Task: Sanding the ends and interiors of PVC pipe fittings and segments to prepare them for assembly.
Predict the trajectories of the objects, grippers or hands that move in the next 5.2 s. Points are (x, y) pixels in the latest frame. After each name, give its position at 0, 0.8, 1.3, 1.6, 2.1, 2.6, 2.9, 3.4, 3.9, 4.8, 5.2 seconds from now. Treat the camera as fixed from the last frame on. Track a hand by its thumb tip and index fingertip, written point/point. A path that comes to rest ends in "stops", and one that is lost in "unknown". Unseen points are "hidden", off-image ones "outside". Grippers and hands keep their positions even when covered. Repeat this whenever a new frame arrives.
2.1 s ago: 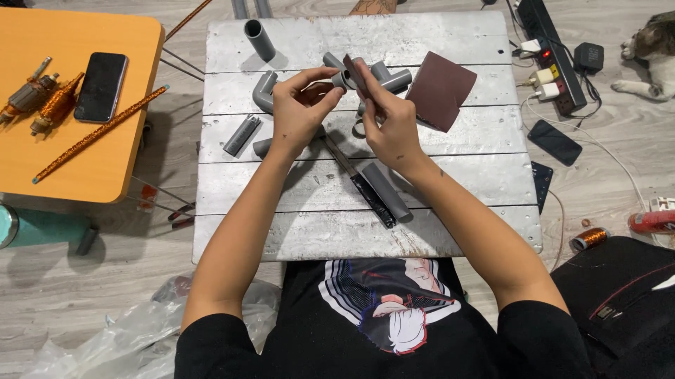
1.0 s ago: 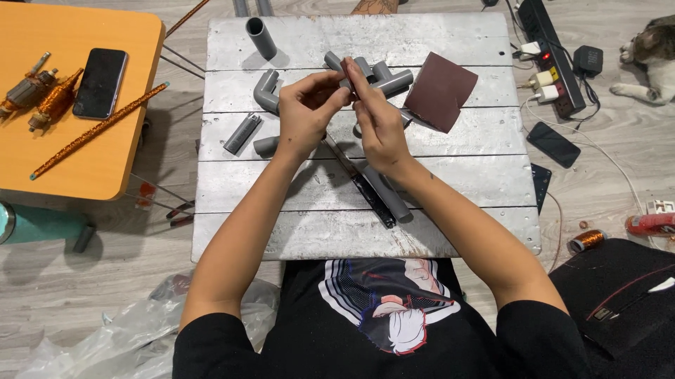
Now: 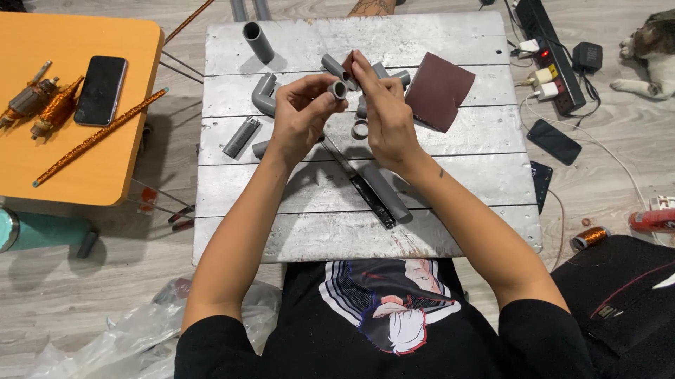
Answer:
small folded maroon sandpaper: (350, 63) (347, 82) (346, 86) (345, 87) (343, 78) (350, 77) (349, 83) (342, 83) (342, 80) (340, 97) (348, 89)
left hand: (333, 99)/(337, 81) (339, 97)/(337, 77) (341, 96)/(339, 82) (340, 96)/(339, 80) (337, 97)/(335, 82) (343, 105)/(342, 81) (344, 103)/(342, 81) (344, 106)/(344, 89) (343, 101)/(342, 84) (331, 101)/(332, 83) (337, 104)/(336, 84)
right hand: (361, 97)/(353, 64) (360, 110)/(347, 73) (357, 114)/(344, 74) (357, 112)/(345, 74) (358, 110)/(343, 71) (363, 99)/(353, 63) (361, 109)/(350, 71) (356, 111)/(342, 74) (355, 108)/(340, 69) (353, 126)/(339, 84) (359, 114)/(350, 73)

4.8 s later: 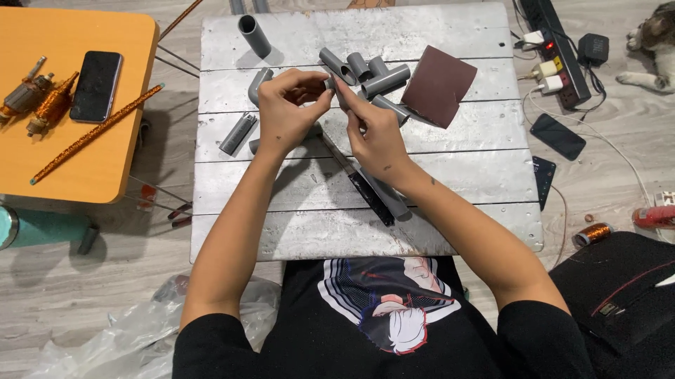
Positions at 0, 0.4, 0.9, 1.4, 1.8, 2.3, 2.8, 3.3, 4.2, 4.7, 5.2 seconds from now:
small gray PVC ring: (329, 84) (334, 85) (337, 87) (332, 83) (352, 105) (376, 164) (348, 102) (346, 100) (333, 88) (337, 81) (341, 79)
small folded maroon sandpaper: (337, 91) (346, 82) (344, 83) (338, 81) (361, 69) (369, 65) (356, 67) (343, 77) (374, 69) (343, 74) (348, 80)
left hand: (329, 95)/(329, 77) (335, 98)/(333, 77) (338, 99)/(338, 80) (333, 96)/(330, 76) (351, 119)/(352, 94) (381, 170)/(375, 141) (352, 110)/(341, 92) (348, 109)/(334, 92) (331, 96)/(329, 72) (339, 89)/(332, 71) (345, 89)/(333, 65)
right hand: (352, 121)/(337, 77) (358, 108)/(348, 66) (353, 112)/(341, 68) (353, 116)/(337, 70) (378, 92)/(362, 53) (390, 81)/(370, 52) (378, 98)/(358, 77) (366, 103)/(347, 85) (387, 91)/(381, 60) (353, 103)/(343, 76) (343, 107)/(346, 68)

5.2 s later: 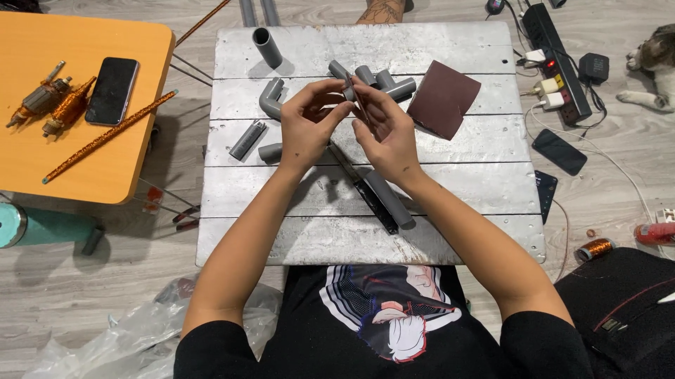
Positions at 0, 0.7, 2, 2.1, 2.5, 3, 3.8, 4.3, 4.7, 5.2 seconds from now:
small gray PVC ring: (349, 94) (354, 102) (350, 94) (352, 98) (361, 100) (361, 103) (356, 96) stops
left hand: (352, 103)/(342, 80) (355, 108)/(350, 91) (349, 100)/(347, 83) (351, 102)/(350, 87) (359, 106)/(359, 90) (361, 109)/(359, 94) (356, 106)/(351, 91) stops
right hand: (350, 120)/(354, 83) (363, 119)/(356, 84) (364, 121)/(357, 87) (365, 121)/(356, 88) (372, 118)/(364, 84) (370, 119)/(365, 84) (367, 121)/(358, 86) (368, 113)/(360, 85) (373, 112)/(363, 79) (367, 118)/(358, 83)

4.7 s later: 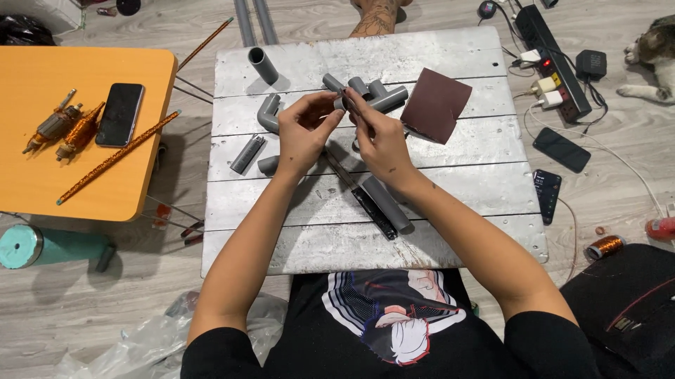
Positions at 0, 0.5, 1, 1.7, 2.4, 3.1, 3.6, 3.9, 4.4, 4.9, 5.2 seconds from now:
small gray PVC ring: (341, 103) (341, 107) (335, 101) (338, 105) (343, 111) (322, 96) (326, 110) (309, 108) (317, 107) (335, 107) (335, 107)
small folded maroon sandpaper: (348, 104) (348, 107) (344, 105) (390, 98) (382, 81) (371, 90) (396, 71) (410, 65) (404, 75) (404, 164) (404, 164)
left hand: (342, 112)/(336, 93) (342, 113)/(337, 98) (338, 108)/(332, 91) (336, 115)/(323, 76) (340, 122)/(330, 81) (318, 104)/(315, 100) (333, 118)/(331, 86) (295, 48)/(271, 82) (313, 112)/(314, 104) (261, 127)/(288, 97) (319, 185)/(330, 169)
right hand: (361, 118)/(349, 87) (356, 124)/(344, 91) (350, 126)/(341, 87) (398, 103)/(390, 92) (392, 94)/(399, 78) (379, 101)/(384, 91) (403, 85)/(405, 76) (416, 79)/(420, 70) (411, 86)/(413, 78) (409, 121)/(426, 115) (544, 56)/(525, 57)

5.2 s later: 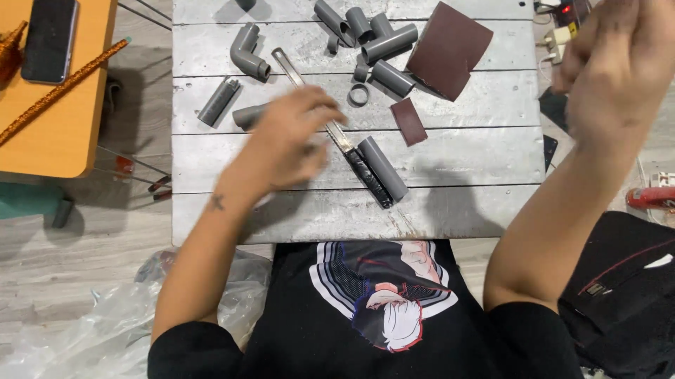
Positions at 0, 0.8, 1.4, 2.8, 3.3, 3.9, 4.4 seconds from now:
small folded maroon sandpaper: (408, 121) (408, 121) (408, 121) (408, 121) (413, 113) (406, 12) (394, 29)
wide gray PVC pipe segment: (383, 169) (383, 169) (407, 117) (390, 70) (386, 50) (334, 13) (344, 17)
left hand: (324, 139)/(339, 122) (398, 178)/(409, 158) (399, 168)/(414, 152) (386, 120)/(385, 77) (363, 88)/(381, 63) (328, 37)/outside (339, 35)/(325, 26)
right hand: outside (523, 15)/(522, 32) (527, 18)/outside (468, 39)/(454, 28) (426, 105)/(414, 79) (418, 15)/(439, 8) (397, 37)/(416, 31)

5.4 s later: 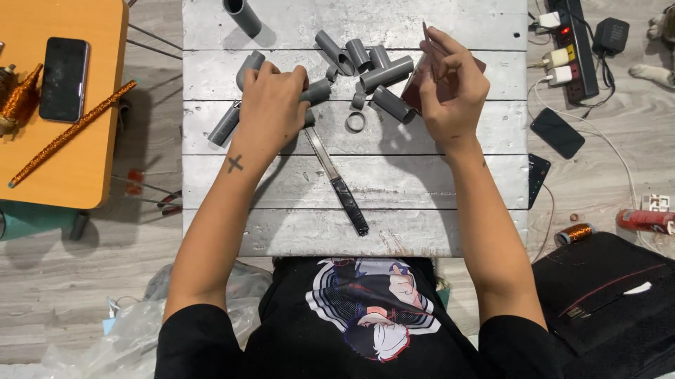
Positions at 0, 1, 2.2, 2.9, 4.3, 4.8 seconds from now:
small folded maroon sandpaper: (428, 47) (423, 72) (334, 100) (335, 108) (371, 79) (359, 92)
long gray PVC pipe with notched end: (307, 119) (332, 131) (322, 109) (333, 93) (332, 104) (329, 115)
left hand: (301, 102)/(298, 87) (342, 135)/(347, 113) (336, 113)/(335, 96) (331, 109)/(333, 86) (336, 118)/(337, 97) (333, 122)/(344, 107)
right hand: (424, 69)/(436, 78) (411, 88)/(418, 72) (346, 118)/(331, 115) (347, 123)/(325, 111) (375, 97)/(359, 81) (368, 106)/(349, 93)

